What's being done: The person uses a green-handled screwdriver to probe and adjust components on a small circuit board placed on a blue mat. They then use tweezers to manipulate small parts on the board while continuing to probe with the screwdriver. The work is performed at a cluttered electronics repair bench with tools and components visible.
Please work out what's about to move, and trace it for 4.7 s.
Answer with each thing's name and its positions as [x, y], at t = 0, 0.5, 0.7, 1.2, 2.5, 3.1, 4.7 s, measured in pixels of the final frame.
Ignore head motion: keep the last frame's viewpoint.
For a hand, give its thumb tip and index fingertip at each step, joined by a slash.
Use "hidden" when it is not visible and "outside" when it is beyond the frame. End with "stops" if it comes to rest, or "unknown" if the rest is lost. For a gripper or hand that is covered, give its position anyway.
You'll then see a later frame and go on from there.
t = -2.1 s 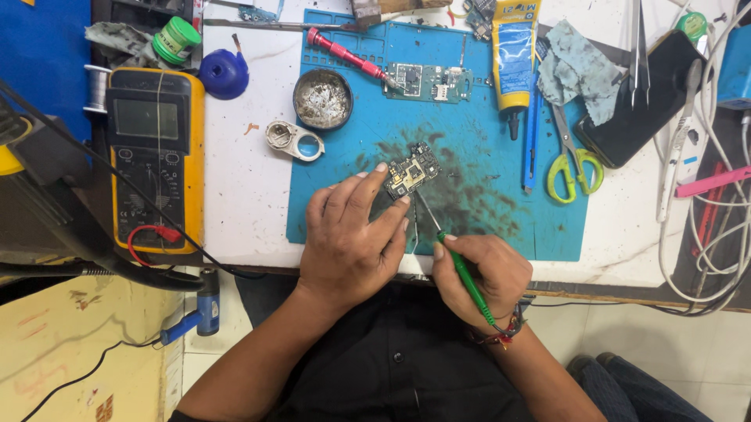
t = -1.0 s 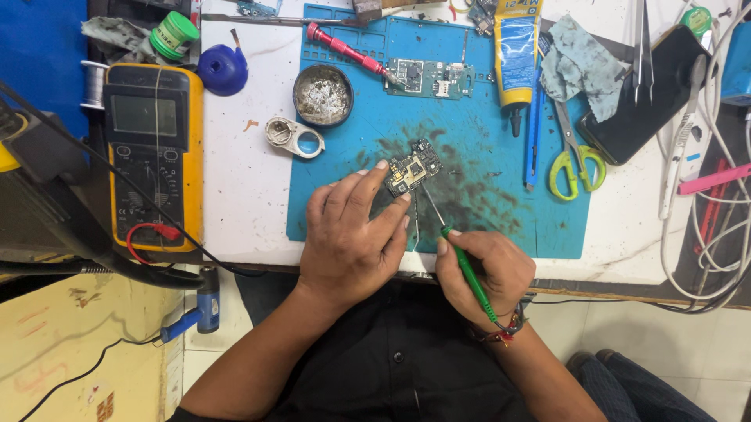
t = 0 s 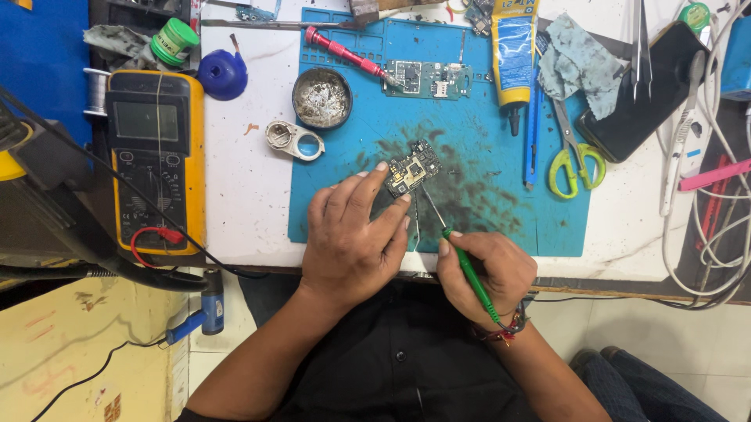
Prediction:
green-handled screwdriver: [462, 259] [462, 259] [462, 259] [483, 238] [485, 245] [468, 256] [462, 253]
right hand: [446, 239]/[456, 236] [446, 239]/[456, 237] [446, 239]/[457, 237] [461, 222]/[463, 204] [468, 230]/[475, 210] [446, 236]/[459, 233] [442, 235]/[455, 233]

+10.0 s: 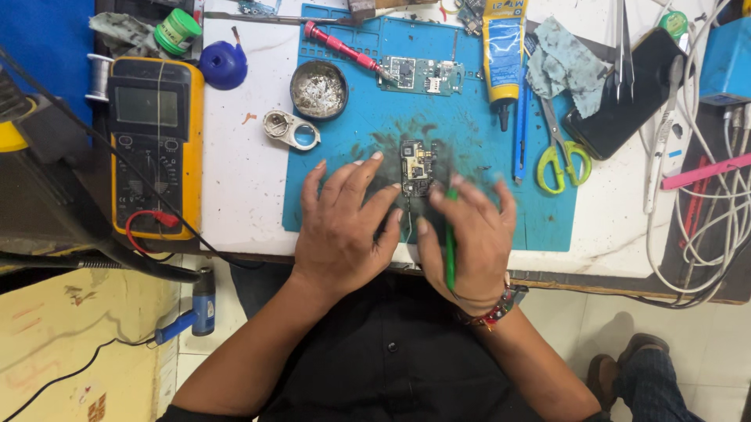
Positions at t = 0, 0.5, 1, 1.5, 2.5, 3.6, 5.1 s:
green-handled screwdriver: [449, 229] [466, 236] [511, 235] [455, 224] [446, 222] [439, 235] [436, 235]
small black and gold circuit board: [418, 168] [414, 173] [409, 174] [396, 168] [395, 166] stops
left hand: [397, 215]/[392, 188] [394, 215]/[372, 186] [413, 199]/[397, 149] [391, 207]/[368, 162] [387, 200]/[370, 165] [383, 200]/[359, 155] [381, 198]/[361, 155]
right hand: [427, 221]/[434, 198] [448, 238]/[455, 214] [505, 265]/[526, 226] [435, 206]/[444, 200] [425, 205]/[435, 198] [421, 225]/[429, 219] [416, 225]/[425, 218]

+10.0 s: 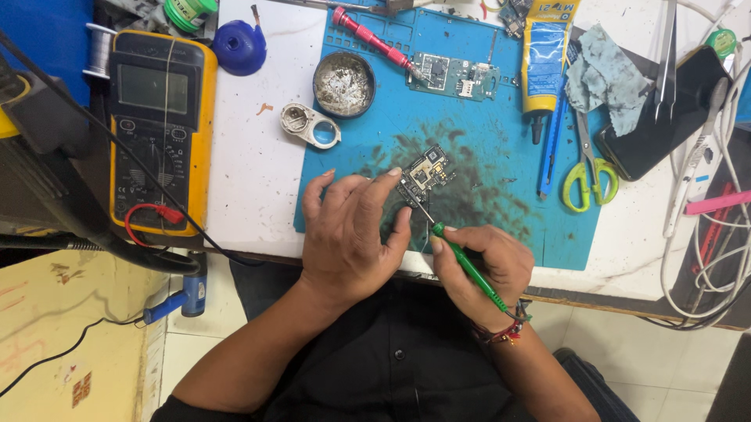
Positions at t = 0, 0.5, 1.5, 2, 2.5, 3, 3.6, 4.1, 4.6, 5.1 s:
green-handled screwdriver: [456, 251] [457, 251] [460, 250] [462, 253] [523, 248] [523, 278] [483, 257] [489, 249] [482, 250] [482, 250]
small black and gold circuit board: [426, 175] [426, 174] [427, 175] [427, 174] [431, 188] [432, 209] [425, 170] [425, 161] stops
left hand: [405, 211]/[392, 169] [405, 210]/[392, 169] [405, 209]/[394, 168] [406, 210]/[395, 169] [410, 224]/[406, 184] [431, 237]/[450, 164] [405, 224]/[403, 205] [406, 223]/[418, 189] [407, 224]/[418, 193] [407, 225]/[418, 195]
right hand: [437, 238]/[450, 233] [437, 238]/[451, 233] [441, 236]/[453, 232] [446, 238]/[458, 237] [506, 226]/[516, 218] [510, 259]/[520, 252] [469, 243]/[480, 233] [473, 235]/[484, 231] [466, 238]/[477, 233] [466, 237]/[478, 234]

